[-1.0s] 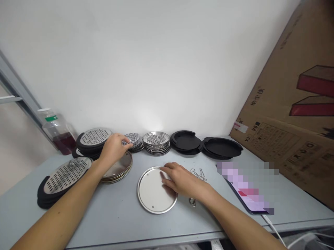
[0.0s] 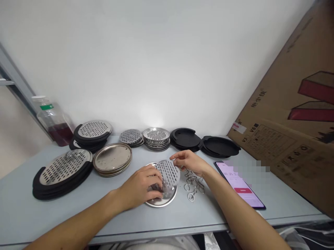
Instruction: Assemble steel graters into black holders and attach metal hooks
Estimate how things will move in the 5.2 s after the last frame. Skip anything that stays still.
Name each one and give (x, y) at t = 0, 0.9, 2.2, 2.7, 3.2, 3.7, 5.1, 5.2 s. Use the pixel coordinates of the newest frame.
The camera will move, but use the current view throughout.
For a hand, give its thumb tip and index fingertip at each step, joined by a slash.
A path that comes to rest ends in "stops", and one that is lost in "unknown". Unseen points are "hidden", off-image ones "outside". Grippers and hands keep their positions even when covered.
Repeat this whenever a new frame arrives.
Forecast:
small perforated steel insert disc: (166, 174) (162, 182) (158, 182) (157, 183) stops
left hand: (163, 197)/(162, 191) (143, 210)/(157, 167) (144, 208)/(151, 171) (143, 209)/(152, 172) (142, 209)/(151, 173) (143, 210)/(156, 170) (142, 212)/(157, 174) (142, 212)/(156, 174)
right hand: (174, 163)/(171, 161) (170, 180)/(166, 168) (171, 195)/(162, 169) (169, 196)/(161, 169) (167, 196)/(161, 172) (167, 199)/(160, 172) (166, 198)/(161, 176) (166, 198)/(161, 175)

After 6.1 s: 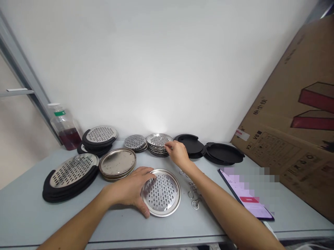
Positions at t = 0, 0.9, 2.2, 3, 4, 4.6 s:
perforated steel grater lid: (159, 140) (170, 151) (163, 187) stops
right hand: (166, 146)/(164, 147) (189, 153)/(189, 152) (188, 198)/(174, 174) (180, 205)/(171, 175) (174, 206)/(171, 175) (173, 212)/(170, 176)

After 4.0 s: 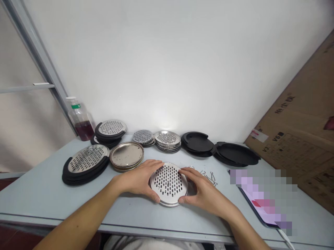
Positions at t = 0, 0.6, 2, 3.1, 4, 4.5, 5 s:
round black plastic holder: (197, 142) (197, 142) (197, 142) (198, 141) (176, 136) (157, 140) (153, 136)
left hand: (157, 203)/(166, 164) (157, 206)/(168, 171) (160, 205)/(170, 177) (166, 202)/(171, 166) (166, 171)/(161, 147) (145, 144)/(144, 140) (139, 143)/(135, 138)
right hand: (180, 201)/(178, 171) (179, 207)/(177, 171) (180, 202)/(176, 176) (197, 147)/(198, 150) (186, 155)/(185, 165) (183, 157)/(181, 159) (175, 177)/(176, 170)

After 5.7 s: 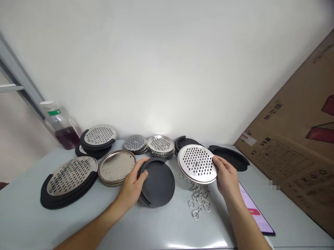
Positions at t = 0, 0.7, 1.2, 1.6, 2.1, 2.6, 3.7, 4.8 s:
round steel base tray: hidden (179, 192) (176, 193) (172, 192) hidden hidden hidden hidden
perforated steel grater lid: (198, 164) (180, 189) (176, 190) (172, 188) (171, 190) (169, 189) (167, 188) (166, 190)
round black plastic holder: (156, 183) (156, 188) (156, 192) (159, 190) (161, 191) stops
right hand: (211, 157)/(208, 156) (190, 186)/(183, 169) (193, 213)/(180, 172) (187, 214)/(177, 172) (184, 216)/(175, 173) (182, 213)/(175, 174) (177, 213)/(169, 184) (180, 212)/(173, 174)

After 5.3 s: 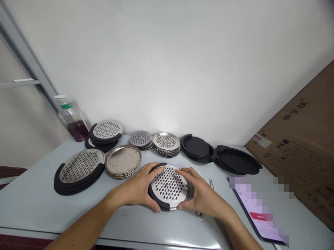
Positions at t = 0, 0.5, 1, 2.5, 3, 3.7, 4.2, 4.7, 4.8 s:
round steel base tray: hidden hidden hidden (171, 179) (170, 170) hidden hidden hidden hidden
perforated steel grater lid: (169, 186) (169, 186) (168, 186) (170, 176) (170, 166) hidden hidden hidden hidden
round black plastic holder: (166, 187) (167, 187) (167, 187) (169, 180) (166, 174) (167, 185) (164, 188) stops
left hand: (157, 213)/(165, 166) (157, 213)/(166, 172) (158, 213)/(166, 172) (168, 199)/(172, 175) (156, 173)/(160, 164) (162, 194)/(163, 162) (153, 216)/(163, 173) (156, 219)/(164, 172) (155, 219)/(162, 172)
right hand: (180, 209)/(176, 170) (182, 207)/(177, 172) (179, 209)/(175, 171) (179, 196)/(176, 169) (183, 176)/(181, 166) (177, 209)/(173, 167) (177, 215)/(173, 168) (181, 206)/(176, 168) (182, 204)/(175, 169)

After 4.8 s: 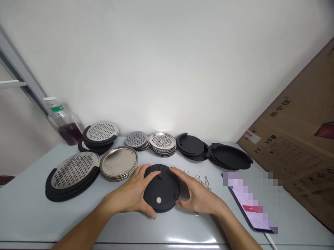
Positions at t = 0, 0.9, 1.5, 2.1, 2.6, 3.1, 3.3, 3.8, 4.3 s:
metal wire hook: hidden (187, 173) (185, 174) (185, 174) (186, 175) (184, 176) (185, 176) (178, 169) (165, 173)
left hand: (152, 219)/(159, 172) (155, 220)/(162, 173) (158, 211)/(163, 171) (185, 177)/(184, 174) (187, 180)/(185, 174) (183, 181)/(183, 176) (183, 181)/(185, 177) (165, 169)/(167, 170) (162, 174)/(163, 174)
right hand: (179, 202)/(171, 168) (198, 174)/(192, 171) (196, 177)/(191, 176) (193, 174)/(190, 175) (193, 178)/(188, 174) (191, 181)/(186, 177) (191, 179)/(187, 178) (179, 164)/(176, 164) (169, 174)/(168, 173)

